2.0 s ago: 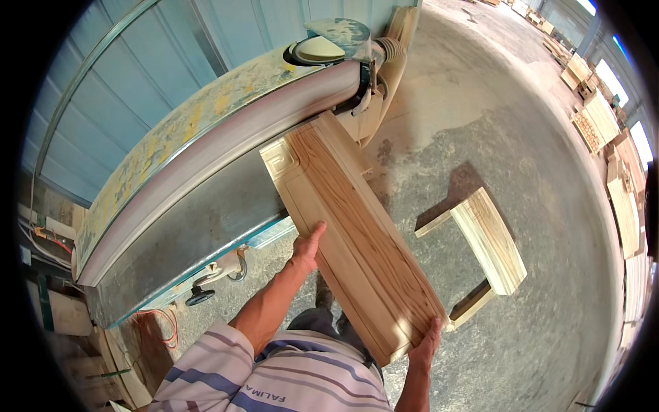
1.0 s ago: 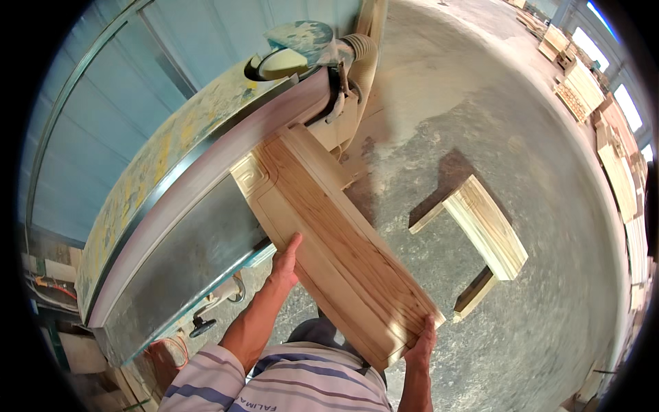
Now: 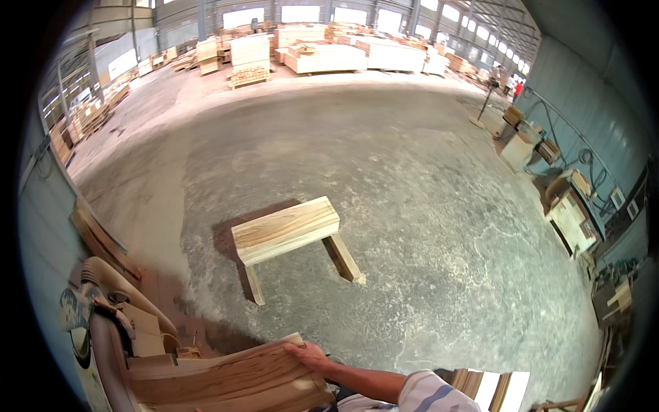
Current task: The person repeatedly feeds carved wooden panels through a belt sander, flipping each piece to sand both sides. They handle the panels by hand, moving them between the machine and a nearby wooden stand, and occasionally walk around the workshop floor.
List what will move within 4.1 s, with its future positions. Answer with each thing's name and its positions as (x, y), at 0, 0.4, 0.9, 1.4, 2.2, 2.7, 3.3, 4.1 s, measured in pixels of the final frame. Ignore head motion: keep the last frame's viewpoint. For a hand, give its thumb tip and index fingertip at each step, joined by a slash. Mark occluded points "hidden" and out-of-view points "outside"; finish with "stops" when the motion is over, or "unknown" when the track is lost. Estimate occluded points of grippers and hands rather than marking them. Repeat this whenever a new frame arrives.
carved wooden panel with dark grain stripe: (229, 383) (230, 375) (186, 352) (256, 331) (282, 372) (284, 380) (245, 358) (221, 385)
left hand: (197, 410)/(204, 407) (196, 407)/(196, 403) (145, 392)/(140, 376) (252, 379)/(240, 370) (276, 402)/(265, 396) (281, 400)/(270, 395) (251, 393)/(239, 388) outside/(181, 411)
right hand: (286, 346)/(291, 350) (305, 328)/(302, 335) (327, 313)/(308, 319) (355, 276)/(322, 269) (317, 316)/(307, 320) (287, 400)/(265, 391) (346, 319)/(348, 307) (341, 298)/(326, 303)

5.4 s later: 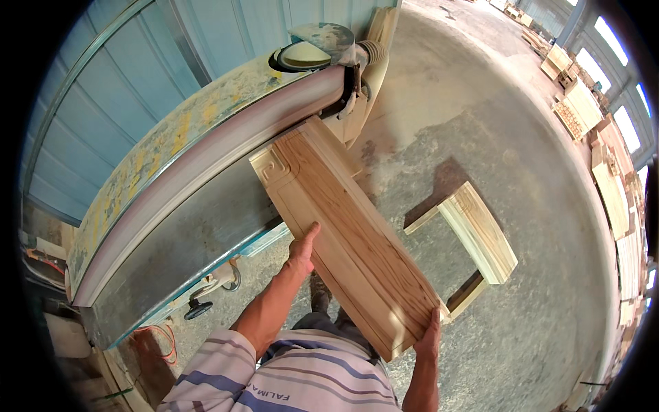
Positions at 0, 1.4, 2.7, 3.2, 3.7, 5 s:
carved wooden panel with dark grain stripe: (345, 237) (340, 232) (351, 236) (406, 196) (432, 211) (427, 319)
left hand: (318, 224)/(317, 228) (314, 221)/(311, 226) (300, 214)/(294, 201) (333, 163)/(348, 163) (392, 237)/(391, 221) (378, 302)/(379, 292)
right hand: (440, 309)/(426, 303) (435, 307)/(424, 301) (418, 292)/(403, 290) (448, 314)/(436, 299) (470, 318)/(458, 301) (439, 342)/(481, 332)

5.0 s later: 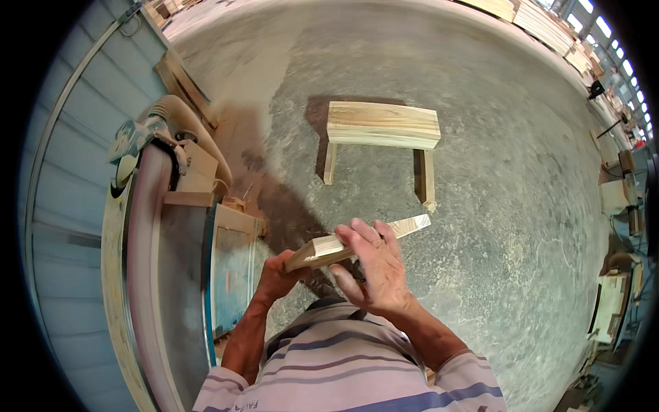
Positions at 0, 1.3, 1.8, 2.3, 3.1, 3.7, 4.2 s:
carved wooden panel with dark grain stripe: (340, 250) (295, 131) (338, 101) (364, 94) (404, 101) (387, 94) (389, 109)
left hand: (309, 270)/(303, 262) (239, 119)/(237, 113) (222, 51)/(218, 43) (264, 47)/(259, 33) (297, 78)/(300, 73) (291, 85)/(288, 86) (306, 102)/(299, 109)
right hand: (344, 267)/(361, 227) (414, 230)/(399, 220) (457, 214)/(445, 205) (464, 196)/(450, 197) (495, 140)/(485, 149) (477, 105)/(473, 117) (467, 116)/(466, 126)

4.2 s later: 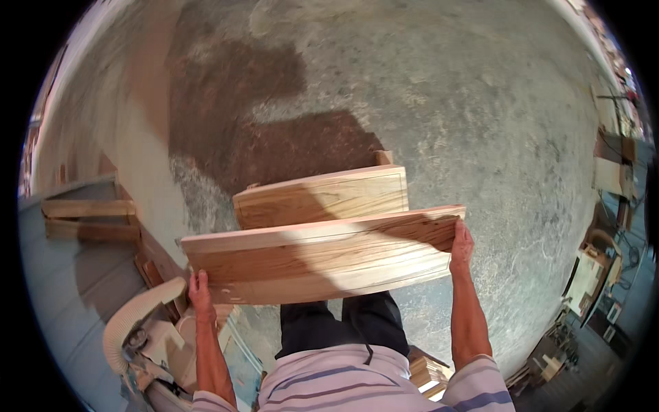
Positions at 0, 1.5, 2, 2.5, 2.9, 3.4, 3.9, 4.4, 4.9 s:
carved wooden panel with dark grain stripe: (324, 257) (311, 224) (324, 214) (308, 215) (297, 214) (289, 216) (308, 215) (323, 212) (330, 210)
left hand: (202, 273)/(199, 268) (241, 233)/(233, 237) (230, 233)/(229, 237) (239, 243)/(233, 249) (245, 252)/(247, 255) (249, 256)/(250, 257) (243, 260)/(235, 258) (239, 245)/(233, 242) (246, 251)/(227, 247)
right hand: (462, 223)/(456, 224) (419, 205)/(416, 206) (412, 199)/(413, 204) (406, 191)/(419, 181) (292, 202)/(289, 188) (281, 201)/(282, 195) (285, 199)/(286, 187) (407, 198)/(414, 199) (401, 198)/(416, 190)

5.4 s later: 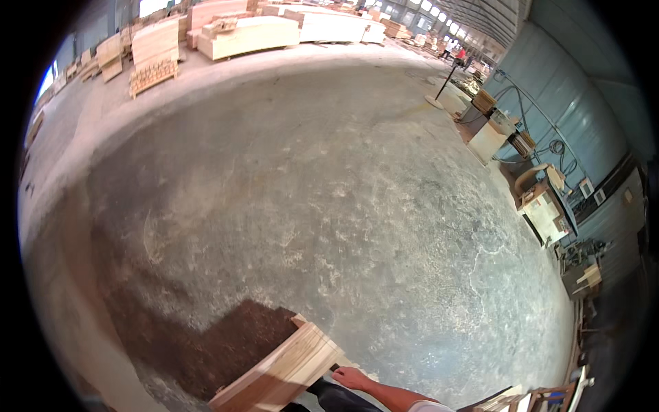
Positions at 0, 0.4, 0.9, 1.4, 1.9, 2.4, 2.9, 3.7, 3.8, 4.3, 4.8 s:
right hand: (332, 375)/(335, 375) (349, 361)/(349, 364) (376, 389)/(374, 394) (357, 393)/(358, 391) (380, 384)/(376, 382) (362, 411)/(362, 409) outside outside outside outside outside

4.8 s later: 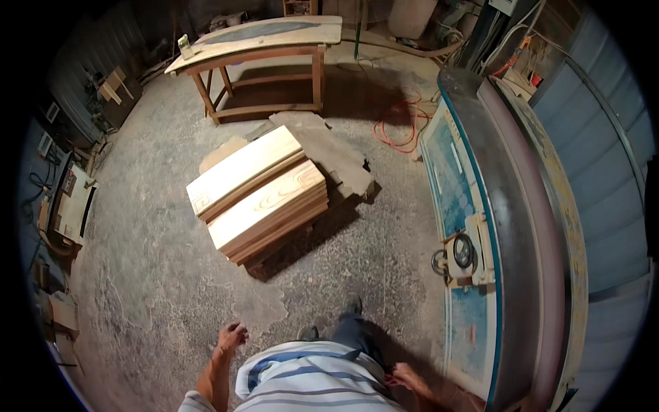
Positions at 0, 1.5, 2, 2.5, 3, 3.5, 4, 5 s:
pale carved wooden panel with swirl grain: (266, 202) (266, 202) (266, 202) (266, 202) (265, 214) (262, 224) (271, 213) (241, 297)
left hand: (242, 326)/(244, 325) (250, 296)/(253, 298) (283, 286)/(288, 288) (320, 304)/(321, 311) (326, 299)/(327, 305) (307, 279)/(312, 284) (268, 231)/(271, 235) (254, 290)/(250, 293)
right hand: (388, 373)/(382, 375) (360, 228)/(362, 232) (329, 192)/(332, 196) (327, 190)/(336, 180) (324, 195)/(329, 190) (326, 203)/(331, 204) (350, 202)/(352, 202) (273, 183)/(274, 194)

